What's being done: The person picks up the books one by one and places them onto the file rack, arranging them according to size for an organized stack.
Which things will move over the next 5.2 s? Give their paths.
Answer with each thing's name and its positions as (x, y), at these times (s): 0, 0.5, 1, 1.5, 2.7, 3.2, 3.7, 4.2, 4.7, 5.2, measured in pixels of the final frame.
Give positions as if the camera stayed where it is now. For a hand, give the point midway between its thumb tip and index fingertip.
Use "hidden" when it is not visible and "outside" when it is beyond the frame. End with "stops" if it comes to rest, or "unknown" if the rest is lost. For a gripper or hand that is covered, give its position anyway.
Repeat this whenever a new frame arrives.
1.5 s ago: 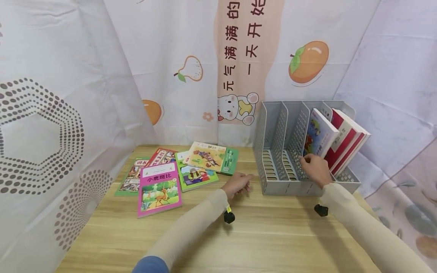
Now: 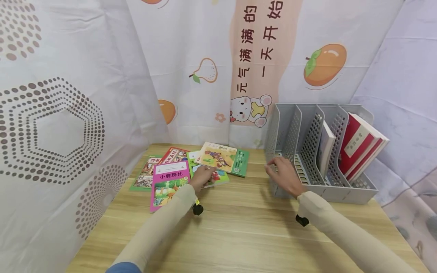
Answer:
yellow book with green band: (223, 159) (223, 159) (223, 159) (223, 159) (217, 166) (219, 168) (220, 168) (225, 178) (229, 182) (237, 167)
left hand: (219, 172) (209, 172) (207, 169) (208, 166) (197, 165) (204, 166) (202, 153) (205, 157) (212, 164) (215, 169)
right hand: (271, 166) (261, 174) (260, 181) (254, 192) (253, 196) (252, 196) (253, 187) (245, 186) (244, 190) (254, 181)

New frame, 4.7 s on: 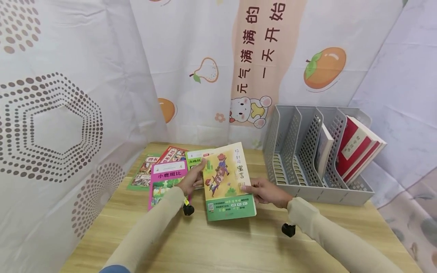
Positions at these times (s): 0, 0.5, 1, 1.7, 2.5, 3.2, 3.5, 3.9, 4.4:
yellow book with green band: (228, 182) (237, 167) (257, 155) (279, 146) (296, 144) (307, 143) (312, 144) (327, 144) (350, 144)
left hand: (211, 164) (214, 169) (227, 173) (255, 185) (276, 186) (282, 187) stops
right hand: (244, 191) (254, 181) (272, 171) (290, 165) (306, 164) (314, 166) (320, 166) (334, 167) (352, 171)

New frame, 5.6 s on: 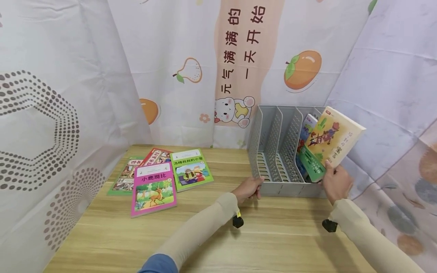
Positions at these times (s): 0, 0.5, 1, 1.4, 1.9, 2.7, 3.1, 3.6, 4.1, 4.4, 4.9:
yellow book with green band: (329, 143) (320, 144) (315, 142) stops
left hand: (265, 185) (265, 185) (266, 185) (266, 185) (244, 178) (197, 173) (174, 173) (151, 180) (137, 187) (142, 191) (144, 192)
right hand: (332, 166) (321, 164) (313, 173) (309, 167) (302, 164) (262, 164) (241, 175) (226, 191) (219, 203) (217, 207) (217, 210)

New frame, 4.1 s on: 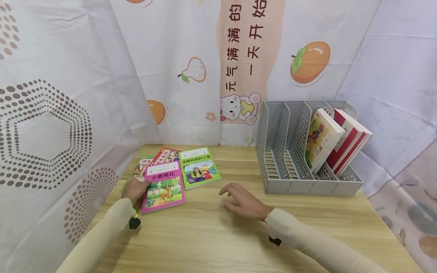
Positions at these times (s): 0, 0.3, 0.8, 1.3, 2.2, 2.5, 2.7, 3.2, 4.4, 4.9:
pink Bambi book: (163, 186) (163, 186) (165, 188) (165, 187) (192, 182) (198, 184) (200, 185) (207, 189) (238, 159) (257, 147)
left hand: (147, 185) (152, 188) (154, 190) (152, 185) (180, 179) (187, 180) (190, 181) (198, 180) (215, 176) (234, 181)
right hand: (224, 201) (222, 204) (222, 207) (224, 206) (225, 193) (221, 195) (220, 194) (222, 196) (251, 172) (267, 164)

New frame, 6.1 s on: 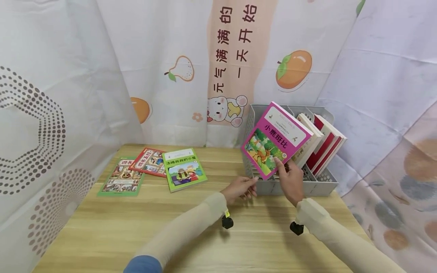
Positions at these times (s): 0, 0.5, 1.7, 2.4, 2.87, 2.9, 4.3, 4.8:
pink Bambi book: (277, 140) (285, 140) (303, 144) (290, 146) (284, 145) stops
lime green storybook: (184, 169) (184, 169) (184, 169) (184, 169) (184, 169) (184, 169) (184, 169) (208, 166)
left hand: (261, 185) (260, 184) (259, 185) (260, 185) (259, 186) (259, 186) (189, 174) (178, 183)
right hand: (282, 158) (290, 159) (308, 162) (293, 163) (287, 164) (287, 164) (272, 161) (257, 165)

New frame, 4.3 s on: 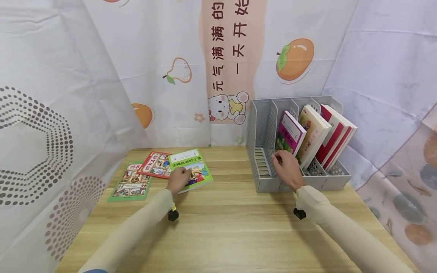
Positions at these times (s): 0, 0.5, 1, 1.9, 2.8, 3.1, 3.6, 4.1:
lime green storybook: (190, 170) (190, 170) (190, 170) (187, 169) (196, 161) (204, 166) (209, 172) (217, 167)
left hand: (194, 175) (184, 184) (184, 185) (181, 181) (185, 174) (189, 178) (194, 184) (204, 188)
right hand: (277, 157) (261, 163) (250, 167) (244, 171) (227, 180) (221, 183) (222, 186) (230, 184)

